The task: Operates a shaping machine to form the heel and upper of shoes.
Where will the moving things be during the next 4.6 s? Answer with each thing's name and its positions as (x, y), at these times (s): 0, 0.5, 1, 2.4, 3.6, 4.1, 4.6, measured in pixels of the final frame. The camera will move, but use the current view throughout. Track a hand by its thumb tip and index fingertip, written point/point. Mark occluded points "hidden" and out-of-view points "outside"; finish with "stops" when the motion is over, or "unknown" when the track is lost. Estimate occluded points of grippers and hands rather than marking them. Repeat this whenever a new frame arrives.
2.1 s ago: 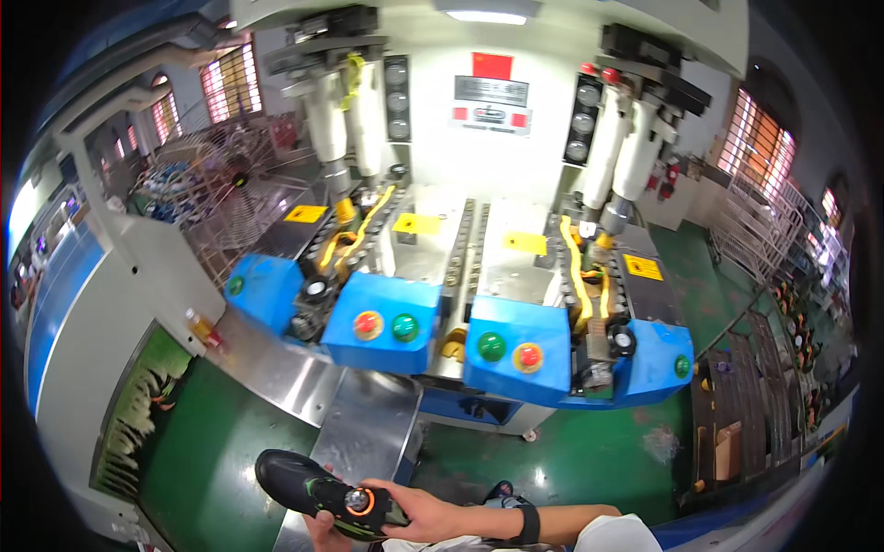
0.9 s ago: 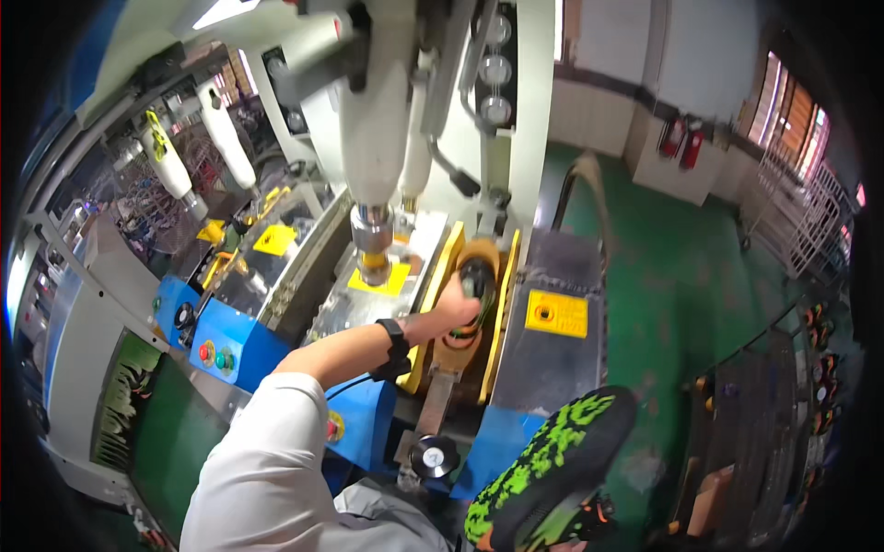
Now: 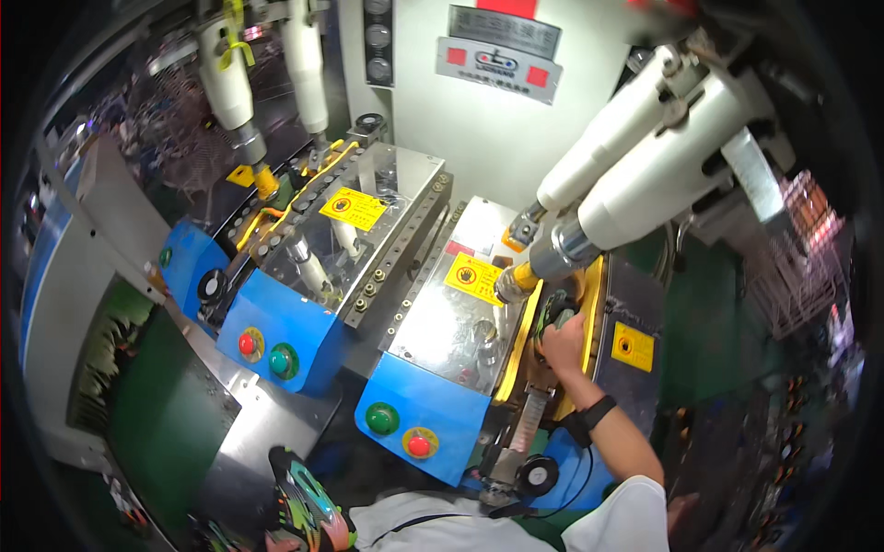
black and green sneaker: (555, 320) (558, 327) (572, 333) hidden hidden hidden hidden
black and green sneaker: (309, 504) (323, 473) (314, 462) (228, 531) (210, 525) (206, 524) (167, 501)
black and green sneaker: (218, 535) hidden hidden (211, 501) (194, 504) stops
left hand: (301, 546)/(293, 525) (301, 491)/(301, 468) (289, 480)/(294, 452) (242, 551)/(226, 537) (171, 516)/(178, 528) (148, 524)/(146, 523) (145, 515)/(143, 492)
right hand: (560, 324)/(573, 314) (560, 331)/(577, 316) (358, 387)/(370, 356) (246, 527)/(240, 499) (217, 518)/(205, 493) (219, 547)/(212, 523) (182, 530)/(191, 501)

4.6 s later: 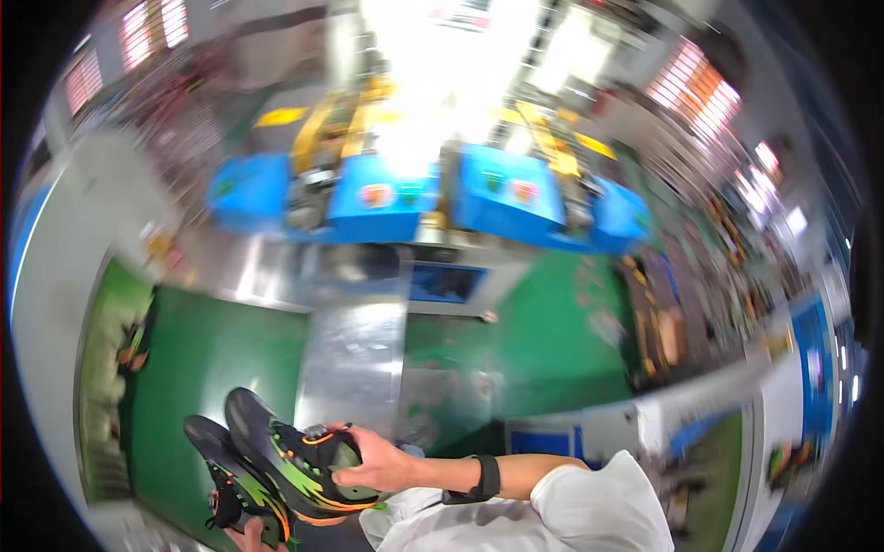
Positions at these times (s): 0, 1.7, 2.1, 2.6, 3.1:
black and green sneaker: (134, 348) (134, 348) (134, 348) (156, 352) (234, 425)
left hand: (267, 520)/(242, 491) (293, 438)/(282, 422) (240, 478)/(227, 481) (239, 481)/(224, 481) (229, 431)/(256, 419)
right hand: (343, 475)/(330, 428) (412, 431)/(405, 417) (202, 396)/(177, 381) (159, 346)/(148, 323) (283, 403)/(237, 408)

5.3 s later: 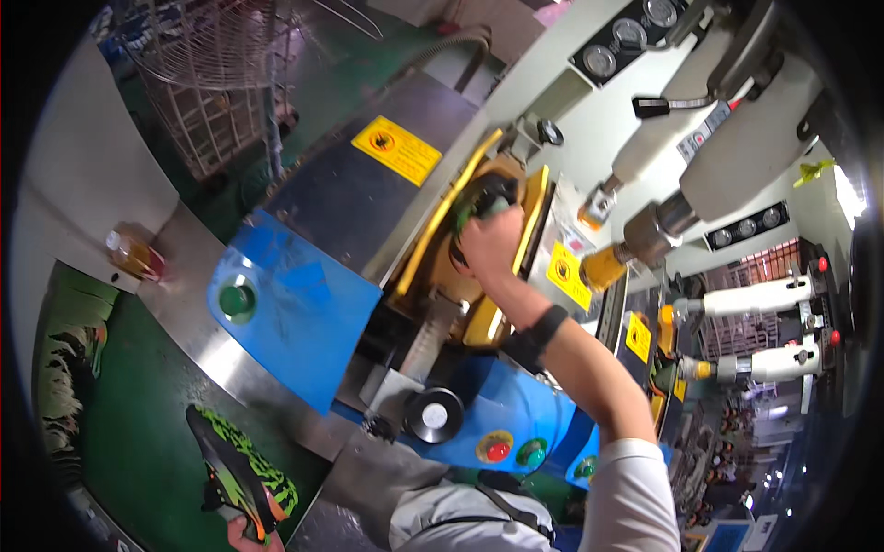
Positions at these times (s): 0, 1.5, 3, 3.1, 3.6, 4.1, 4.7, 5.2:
black and green sneaker: (242, 472) outside outside outside hidden hidden hidden hidden
black and green sneaker: hidden (82, 455) (82, 455) (82, 455) (82, 455) (82, 455) (157, 504) outside
left hand: (256, 512)/(236, 501) outside outside outside outside (197, 548)/(182, 546) (193, 545)/(176, 543) outside
right hand: (488, 214)/(503, 209) outside outside unknown

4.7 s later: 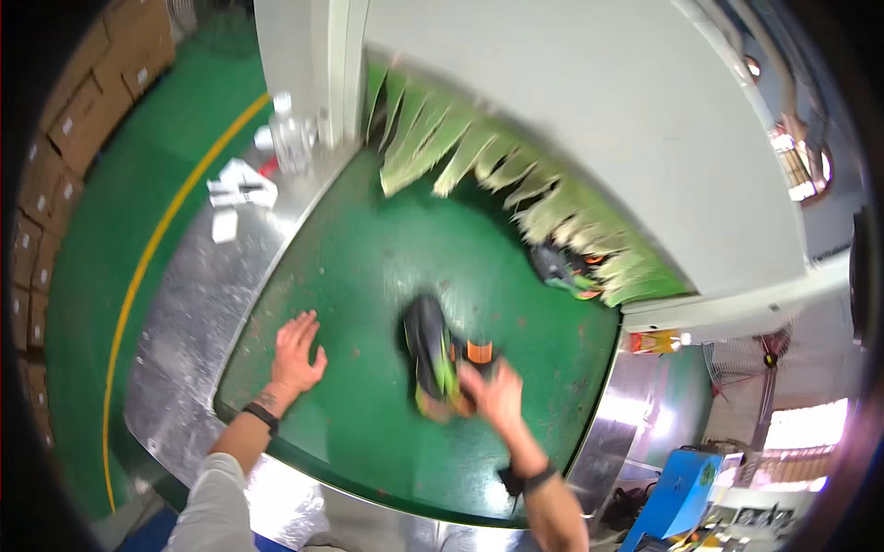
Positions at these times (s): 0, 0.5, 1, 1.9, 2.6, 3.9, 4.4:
black and green sneaker: (442, 356) outside outside hidden outside outside outside
left hand: (318, 352)/(313, 324) outside outside outside outside outside outside/(464, 548)
right hand: (460, 370)/(492, 360) outside outside unknown

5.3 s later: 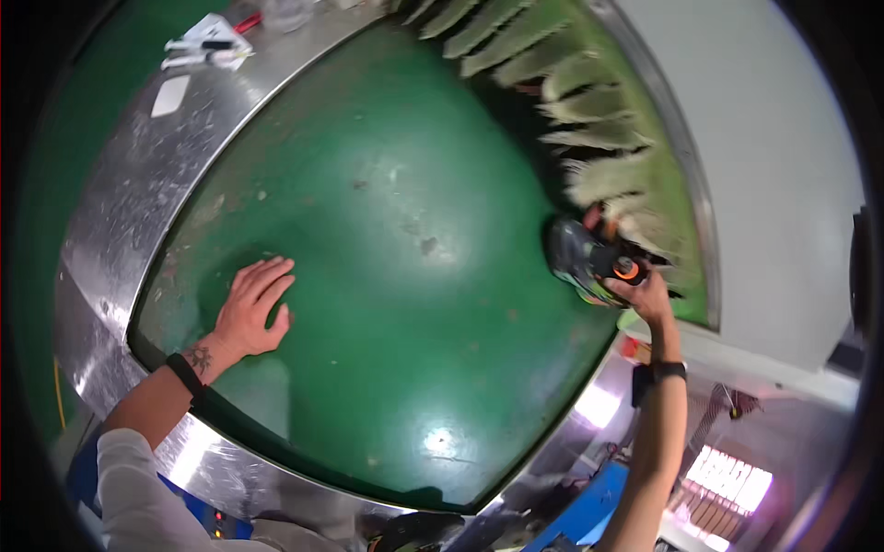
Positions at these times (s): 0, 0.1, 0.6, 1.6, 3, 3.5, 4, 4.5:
black and green sneaker: (418, 533) (418, 533) (418, 533) (418, 533) (418, 533) (418, 533) (418, 533) (435, 520)
black and green sneaker: (624, 547) (624, 547) (624, 547) (624, 547) (556, 509) outside outside (391, 532)
black and green sneaker: (594, 262) (542, 234) outside outside (602, 509) (619, 528) stops
left hand: (272, 299)/(276, 267) (240, 316)/(245, 286) outside/(440, 476) (595, 534)/(616, 504) (482, 515)/(498, 492) outside outside (328, 525)/(349, 493)
right hand: (611, 279)/(627, 254) (563, 257)/(570, 249) outside outside (605, 505)/(602, 511) outside outside (386, 526)/(417, 518)

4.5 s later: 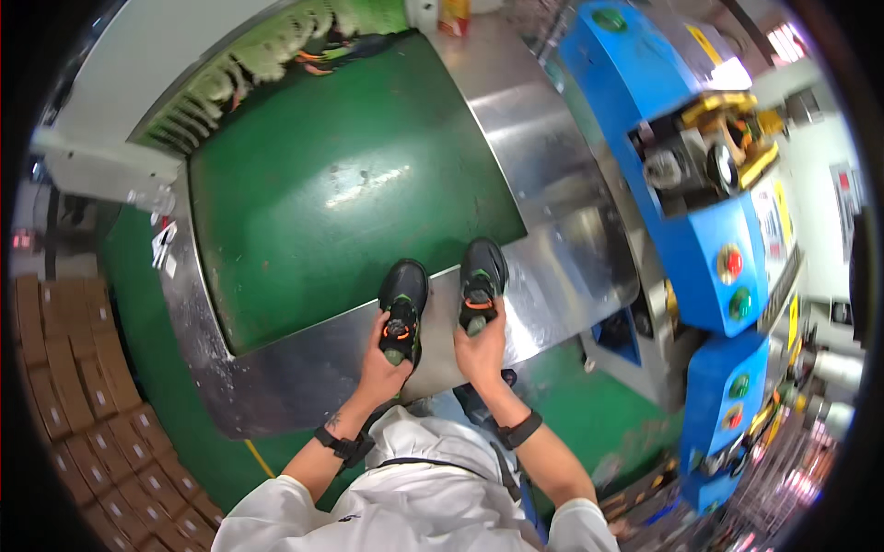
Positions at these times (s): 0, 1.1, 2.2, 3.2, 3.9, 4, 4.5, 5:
black and green sneaker: (481, 283) outside hidden hidden hidden hidden hidden hidden
black and green sneaker: (402, 310) outside hidden hidden hidden hidden hidden hidden
black and green sneaker: hidden hidden hidden hidden (246, 428) (295, 481) (425, 431) (470, 478)
left hand: (406, 363)/(388, 316) outside (278, 337)/(267, 329) (282, 338)/(274, 331) (210, 373)/(273, 415) (235, 418)/(261, 407) (347, 444)/(404, 440) (443, 545)/(410, 449)
right hand: (459, 329)/(492, 302) outside (248, 280)/(235, 262) unknown

